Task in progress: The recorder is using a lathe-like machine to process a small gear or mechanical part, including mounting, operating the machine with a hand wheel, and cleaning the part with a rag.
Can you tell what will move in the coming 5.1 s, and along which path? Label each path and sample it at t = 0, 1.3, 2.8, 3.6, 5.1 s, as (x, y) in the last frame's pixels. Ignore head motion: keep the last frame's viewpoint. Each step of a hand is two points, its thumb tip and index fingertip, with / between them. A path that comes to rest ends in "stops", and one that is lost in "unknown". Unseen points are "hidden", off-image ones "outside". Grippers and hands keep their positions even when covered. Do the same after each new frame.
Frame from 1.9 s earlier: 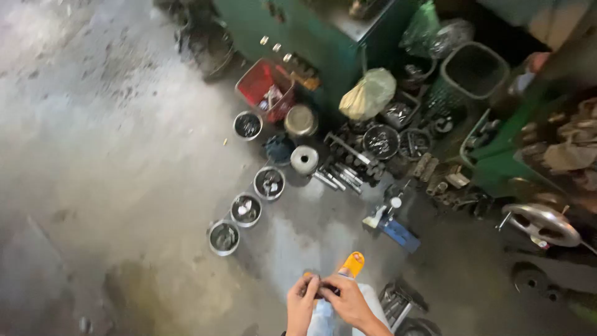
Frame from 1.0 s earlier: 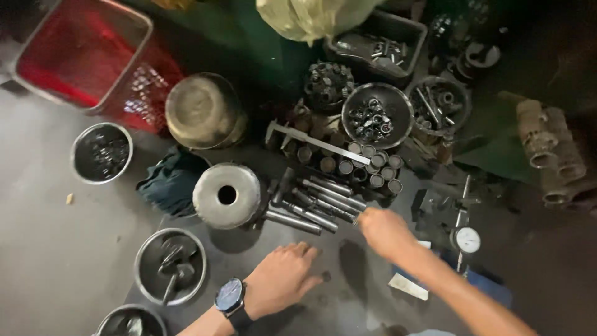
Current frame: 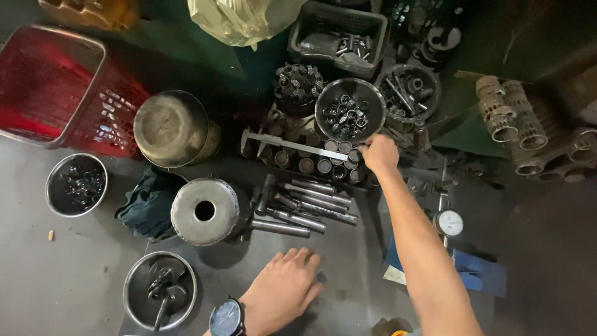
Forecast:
small metal bearing cage: (362, 147) hidden (359, 166) (347, 192) (339, 169)
left hand: (318, 290)/(315, 262) (329, 272)/(324, 246) (332, 267)/(328, 245) (327, 266)/(322, 246) (346, 233)/(334, 220)
right hand: (361, 147)/(366, 142) (346, 170)/(356, 164) (359, 179)/(365, 174) (346, 188)/(351, 196) (343, 173)/(342, 168)

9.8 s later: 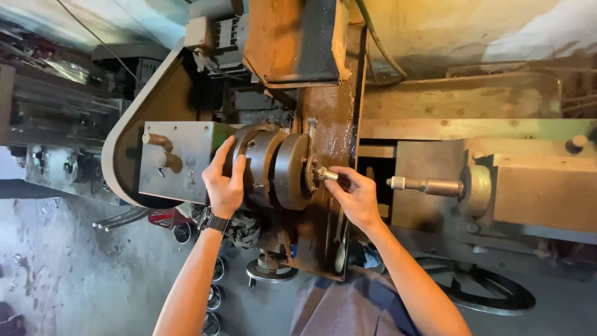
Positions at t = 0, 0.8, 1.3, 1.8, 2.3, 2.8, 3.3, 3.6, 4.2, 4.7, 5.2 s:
short steel pin: (330, 175) (320, 170) (313, 173) (313, 173) (313, 173) (313, 173) (313, 173) (313, 173) (313, 173) (313, 173) hidden
round lathe chuck: (272, 169) (275, 167) (278, 167) (277, 167) (277, 172) (267, 169) (264, 171) (266, 171) (269, 169) (254, 183) (279, 154)
bent metal rod: hidden hidden hidden hidden hidden (317, 218) (317, 218) (317, 218) (320, 224) (259, 274) (271, 236)
left hand: (240, 156)/(231, 138) (242, 152)/(233, 135) (242, 160)/(231, 139) (240, 160)/(234, 142) (234, 159)/(230, 143) (233, 154)/(220, 136) (237, 151)/(223, 132) (240, 151)/(224, 133) (239, 150)/(225, 133) (249, 168)/(249, 151) (329, 162)/(332, 152)
right hand: (328, 184)/(329, 170) (320, 179)/(322, 164) (349, 128)/(327, 128) (336, 123)/(319, 124) (332, 127)/(316, 131) (345, 227)/(349, 213) (327, 276)/(345, 257) (328, 275)/(351, 258) (343, 239)/(352, 239) (316, 294)/(308, 281) (291, 230)/(290, 216)

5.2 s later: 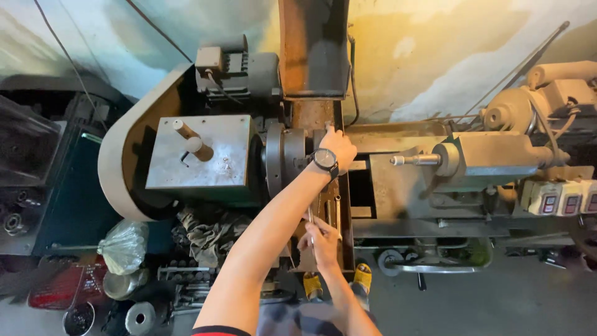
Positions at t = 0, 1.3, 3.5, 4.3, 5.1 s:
round lathe chuck: (294, 159) (295, 159) (383, 139) stops
curved grey and green chuck guard: (314, 47) (314, 47) (276, 136) (298, 148) (298, 148)
bent metal rod: (311, 215) (348, 236) hidden hidden hidden
large hand wheel with crank: (431, 267) (431, 267) (431, 267) (423, 262) (445, 253)
grinding spindle carriage with motor: (494, 156) (494, 156) (494, 156) (494, 156) (412, 171)
left hand: (342, 159)/(342, 154) (366, 151)/(364, 139) (310, 225)/(280, 212) (458, 257)/(450, 239) (438, 256)/(432, 250)
right hand: (309, 226)/(304, 216) (355, 254)/(352, 257) (410, 297)/(424, 287) (441, 286)/(438, 293) (391, 306)/(386, 301)

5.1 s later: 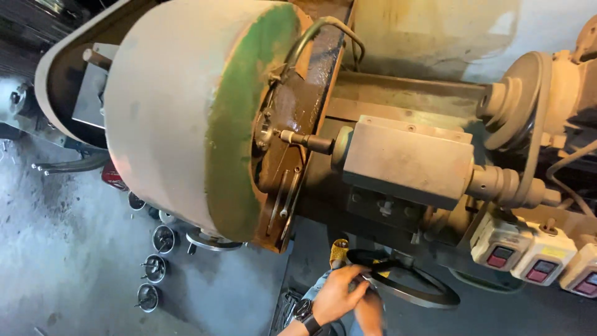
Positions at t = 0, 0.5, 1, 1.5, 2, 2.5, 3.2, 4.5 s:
large hand wheel with crank: (403, 278) (386, 279) (399, 322) (399, 322) (399, 322) (399, 322) (388, 270) (385, 288)
grinding spindle carriage with motor: (407, 162) (379, 138) (335, 153) (335, 153) (335, 153) (335, 153) (335, 153) (327, 155)
left hand: (365, 283)/(366, 272) (368, 290)/(370, 279) (440, 227)/(436, 193) (432, 212)/(433, 189) (431, 210)/(434, 186) (394, 244)/(395, 226) (371, 201)/(376, 172) (362, 204)/(365, 174)
right hand: (356, 293)/(356, 286) (419, 288)/(418, 293) (505, 246)/(538, 227) (470, 224)/(528, 217) (510, 223)/(527, 214) (508, 255)/(506, 249) (425, 283)/(433, 279) (351, 276)/(352, 277)

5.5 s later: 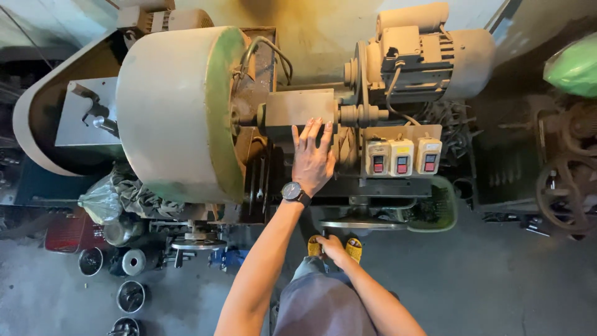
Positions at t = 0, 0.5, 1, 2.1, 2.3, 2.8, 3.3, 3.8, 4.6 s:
left hand: (330, 153)/(329, 123) (336, 154)/(335, 123) (337, 155)/(334, 124) (344, 159)/(340, 125) (342, 160)/(335, 127) (337, 157)/(331, 126) (344, 157)/(337, 125) (336, 156)/(330, 126) (343, 156)/(339, 125)
right hand: (318, 236)/(317, 242) (384, 240)/(387, 248) (358, 241)/(360, 248) (390, 240)/(395, 249) (347, 242)/(349, 249) (341, 240)/(344, 248) (389, 239)/(394, 249) (317, 237)/(319, 247) (389, 240)/(395, 249)

